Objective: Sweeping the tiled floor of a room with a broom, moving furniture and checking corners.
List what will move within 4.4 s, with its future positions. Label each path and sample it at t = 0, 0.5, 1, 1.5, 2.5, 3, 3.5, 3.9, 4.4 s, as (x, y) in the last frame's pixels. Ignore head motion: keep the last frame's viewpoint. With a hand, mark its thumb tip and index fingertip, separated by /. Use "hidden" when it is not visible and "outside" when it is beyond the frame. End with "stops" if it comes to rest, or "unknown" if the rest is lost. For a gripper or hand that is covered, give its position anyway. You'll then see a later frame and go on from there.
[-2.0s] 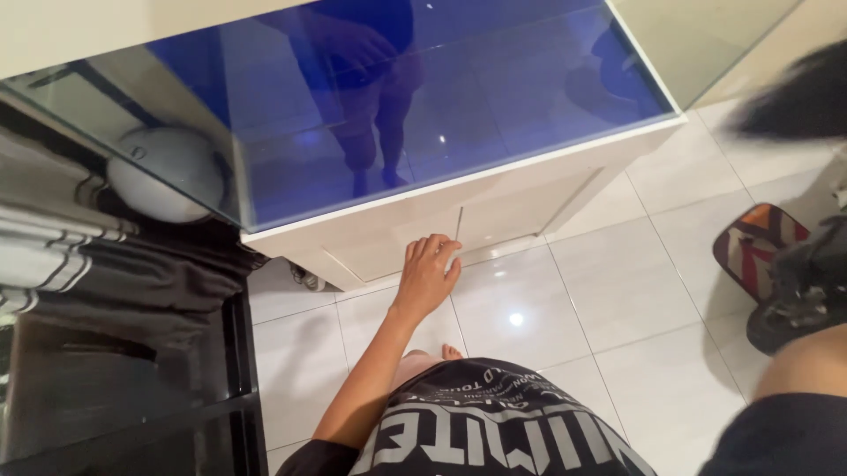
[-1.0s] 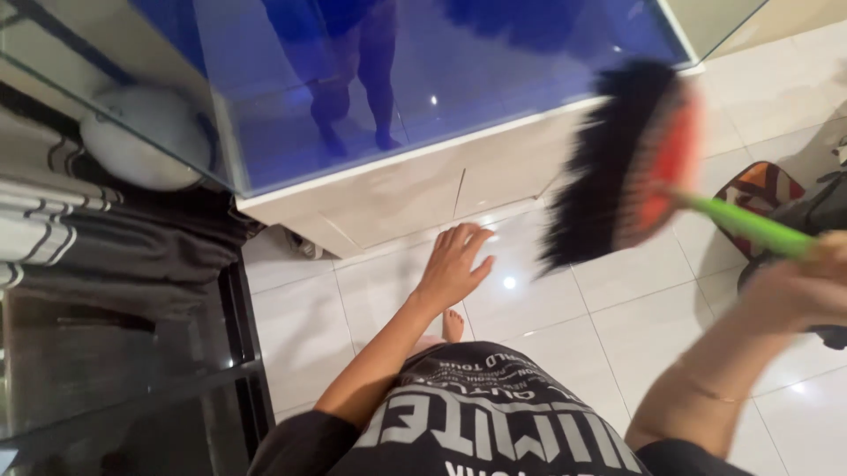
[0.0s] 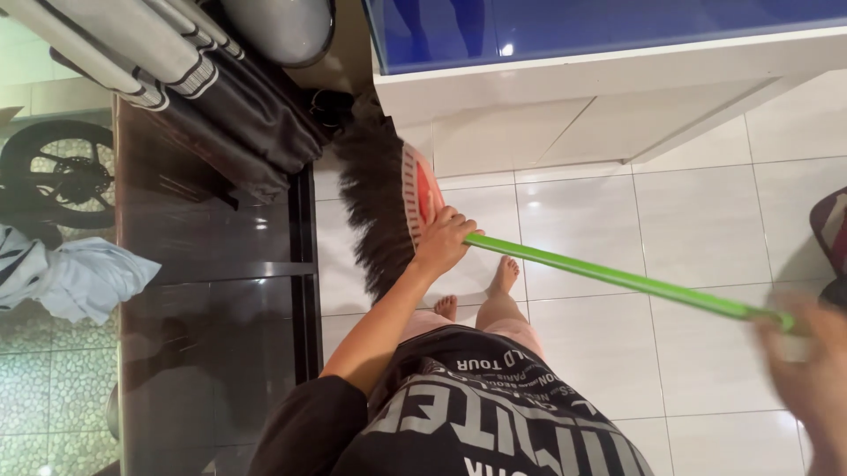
broom with green handle and black bristles: (543, 257) (625, 238) (551, 306) (484, 300) (586, 298) (465, 289) (610, 243) (601, 251) (662, 314)
left hand: (477, 235)/(471, 232) (481, 221)/(482, 202) (466, 242)/(467, 230) (434, 262)/(433, 251) (474, 259)/(475, 250) (501, 238)/(503, 227) (537, 202)/(539, 194) (594, 183)/(599, 176) (656, 201)/(664, 195)
right hand: (790, 308)/(808, 304) (680, 330)/(698, 332) (577, 386)/(579, 375) (525, 366)/(524, 365) (581, 345)/(580, 348) (491, 329)/(483, 318) (598, 273)/(596, 277) (607, 318)/(610, 307) (629, 341)/(629, 342)

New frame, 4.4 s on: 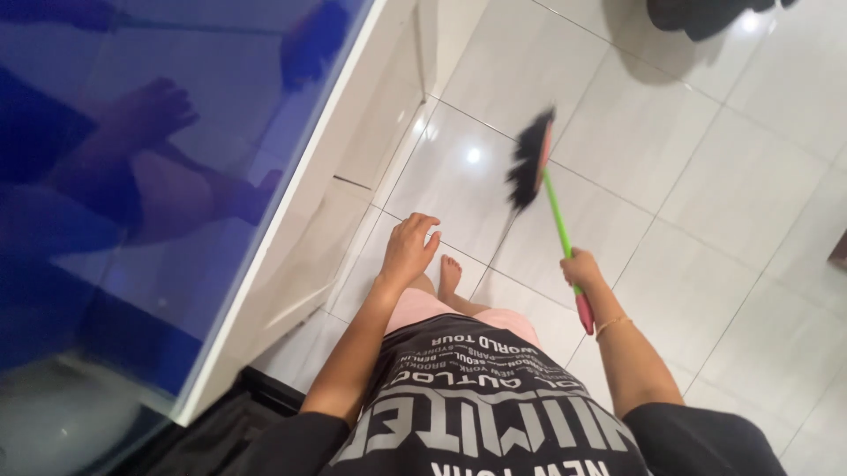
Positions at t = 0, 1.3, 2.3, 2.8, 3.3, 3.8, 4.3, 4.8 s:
broom with green handle and black bristles: (557, 214) (456, 383) (524, 375) (514, 365) (574, 384) (542, 465) (609, 336) outside
left hand: (439, 235)/(438, 224) (515, 257)/(525, 254) (537, 282)/(549, 280) (571, 325)/(583, 321) (586, 359)/(595, 356) (625, 377)/(636, 378) (683, 383)/(692, 382) (721, 389)/(730, 391)
right hand: (560, 263)/(562, 257) (361, 429)/(349, 438) (437, 399)/(431, 404) (467, 381)/(469, 382) (503, 425)/(496, 429) (498, 455)/(498, 456) (555, 363)/(548, 369) (544, 468)/(536, 467)

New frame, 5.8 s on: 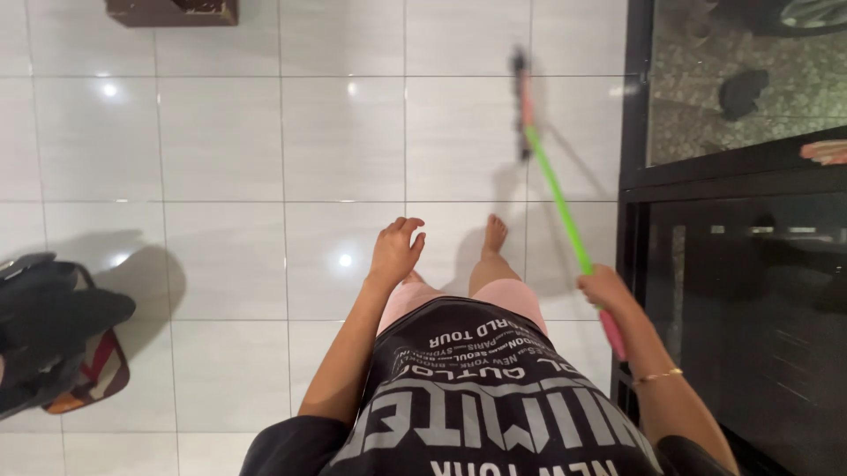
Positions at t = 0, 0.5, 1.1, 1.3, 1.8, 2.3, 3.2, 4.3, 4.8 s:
broom with green handle and black bristles: (559, 196) (553, 211) (617, 182) (626, 171) (477, 149) (563, 51) outside outside outside
left hand: (421, 234)/(421, 225) (508, 189)/(507, 178) (529, 162)/(527, 152) (522, 157)/(520, 148) (474, 134)/(473, 124) (455, 78)/(452, 68) outside outside outside
right hand: (578, 280)/(582, 283) (574, 268)/(572, 267) (650, 257)/(657, 257) (629, 228)/(630, 230) (533, 190)/(538, 193) (589, 104)/(596, 110) outside outside outside

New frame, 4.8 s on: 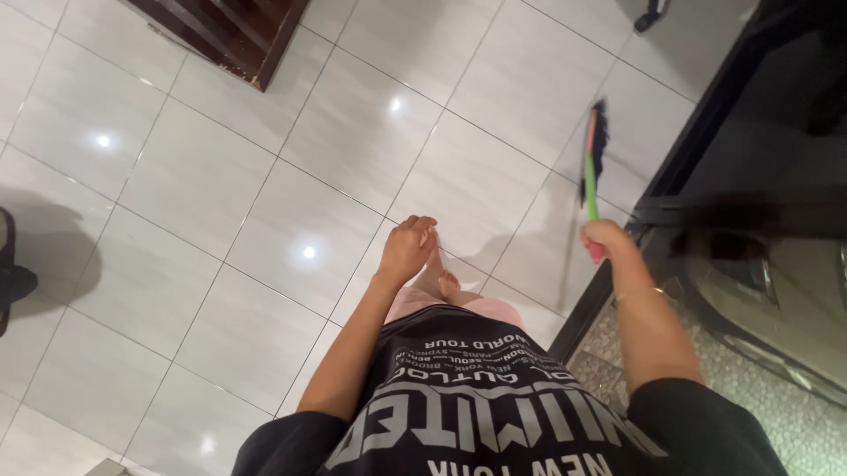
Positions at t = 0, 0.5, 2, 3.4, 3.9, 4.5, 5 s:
broom with green handle and black bristles: (590, 188) (426, 204) outside outside (282, 25) outside outside
left hand: (433, 235)/(435, 224) (419, 179)/(420, 169) (424, 56)/(416, 51) (280, 23)/(273, 21) (275, 27)/(268, 25) outside outside
right hand: (582, 237)/(586, 242) (465, 246)/(466, 248) (548, 25)/(556, 22) (417, 4)/(423, 7) (337, 9)/(347, 14) outside outside

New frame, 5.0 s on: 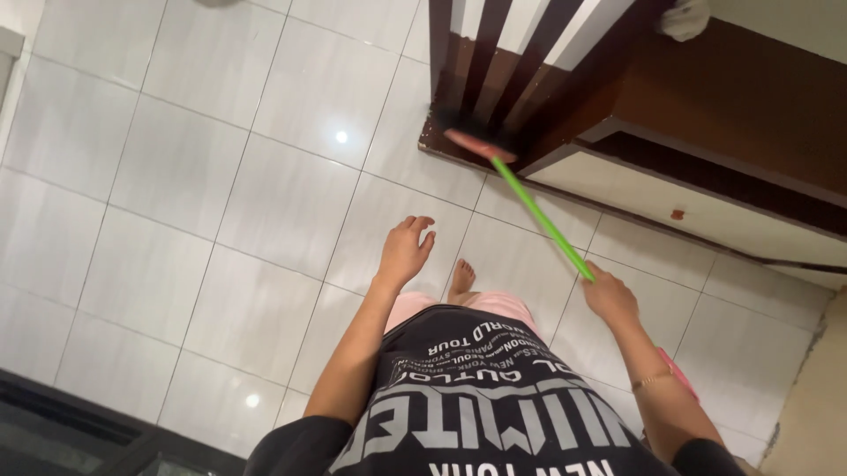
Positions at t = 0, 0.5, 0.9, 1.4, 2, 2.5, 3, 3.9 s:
broom with green handle and black bristles: (540, 217) (476, 180) (474, 210) (472, 215) (398, 189) (383, 239) (395, 187) (388, 209)
left hand: (433, 233)/(432, 223) (425, 248)/(423, 239) (416, 252)/(412, 243) (373, 260)/(370, 252) (334, 237)/(330, 229) (310, 240)/(304, 233) (330, 228)/(323, 224) (394, 262)/(393, 264)
right hand: (581, 282)/(584, 264) (525, 230)/(524, 219) (491, 242)/(497, 251) (514, 259)/(525, 270) (422, 218)/(427, 222) (432, 235)/(438, 235) (438, 185)/(440, 187) (438, 191)/(429, 193)

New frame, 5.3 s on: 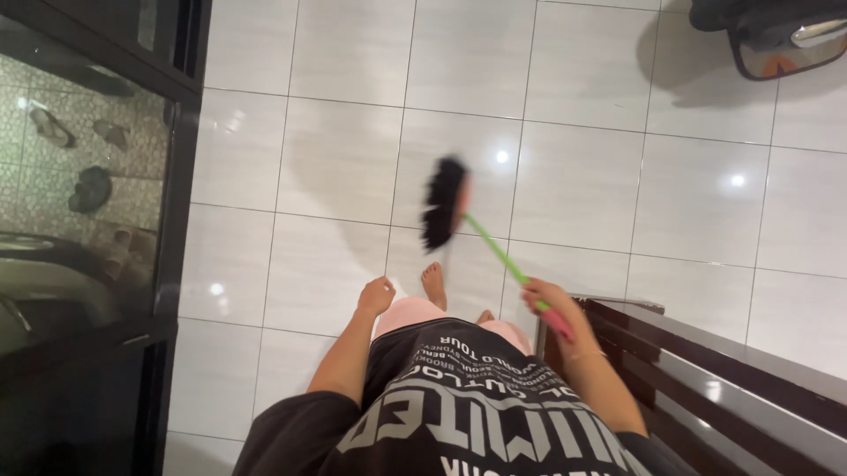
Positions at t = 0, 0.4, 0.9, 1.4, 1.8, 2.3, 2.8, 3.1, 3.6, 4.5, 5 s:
broom with green handle and black bristles: (494, 247) (563, 235) (447, 196) (515, 207) (515, 184) (448, 140) (624, 164) (602, 131) (441, 45) (511, 30) (475, 2)
left hand: (393, 289)/(391, 288) (414, 236)/(413, 232) (480, 440)/(518, 437) (510, 446)/(550, 453) (433, 230)/(441, 222) (396, 201)/(394, 200) (436, 148)/(434, 145) (426, 131)/(424, 129) (410, 106)/(408, 107) (415, 48)/(414, 48) (388, 36)/(387, 37)
right hand: (526, 284)/(521, 280) (553, 272)/(554, 271) (479, 233)/(475, 228) (528, 232)/(529, 235) (519, 243)/(525, 226) (467, 168)/(469, 173) (622, 196)/(621, 199) (590, 182)/(604, 176) (469, 82)/(464, 83) (523, 87)/(535, 78) (494, 32)/(492, 39)

